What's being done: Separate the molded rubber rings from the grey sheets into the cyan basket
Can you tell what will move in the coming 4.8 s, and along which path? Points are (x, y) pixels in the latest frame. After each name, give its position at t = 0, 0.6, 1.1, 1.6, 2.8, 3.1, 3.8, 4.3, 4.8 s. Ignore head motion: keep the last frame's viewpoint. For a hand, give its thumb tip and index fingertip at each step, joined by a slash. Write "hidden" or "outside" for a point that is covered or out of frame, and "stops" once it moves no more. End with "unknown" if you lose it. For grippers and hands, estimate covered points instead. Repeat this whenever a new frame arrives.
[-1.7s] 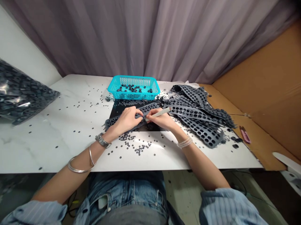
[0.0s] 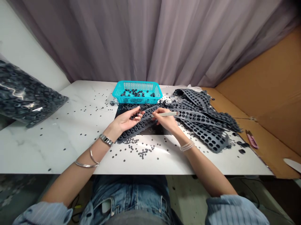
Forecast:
pale slim hand tool: (166, 114) (161, 116) (157, 117) (159, 115) (161, 114) (163, 114) (161, 118) (157, 120) (158, 119)
left hand: (140, 108)/(140, 109) (141, 112)/(142, 114) (145, 122)/(146, 121) (140, 110)/(139, 111) unknown
right hand: (153, 113)/(153, 116) (149, 117)/(149, 120) (149, 119)/(148, 122) (149, 119)/(148, 120) (151, 117)/(151, 118) (151, 115)/(152, 118) (150, 122)/(149, 125) stops

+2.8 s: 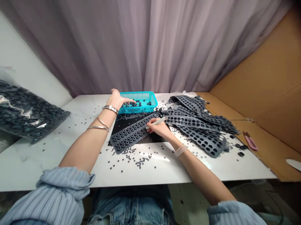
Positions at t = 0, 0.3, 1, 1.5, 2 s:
pale slim hand tool: (157, 122) (159, 122) (157, 126) (153, 128) (154, 127)
right hand: (147, 125)/(148, 127) (148, 124)/(148, 126) (146, 130)/(146, 133) stops

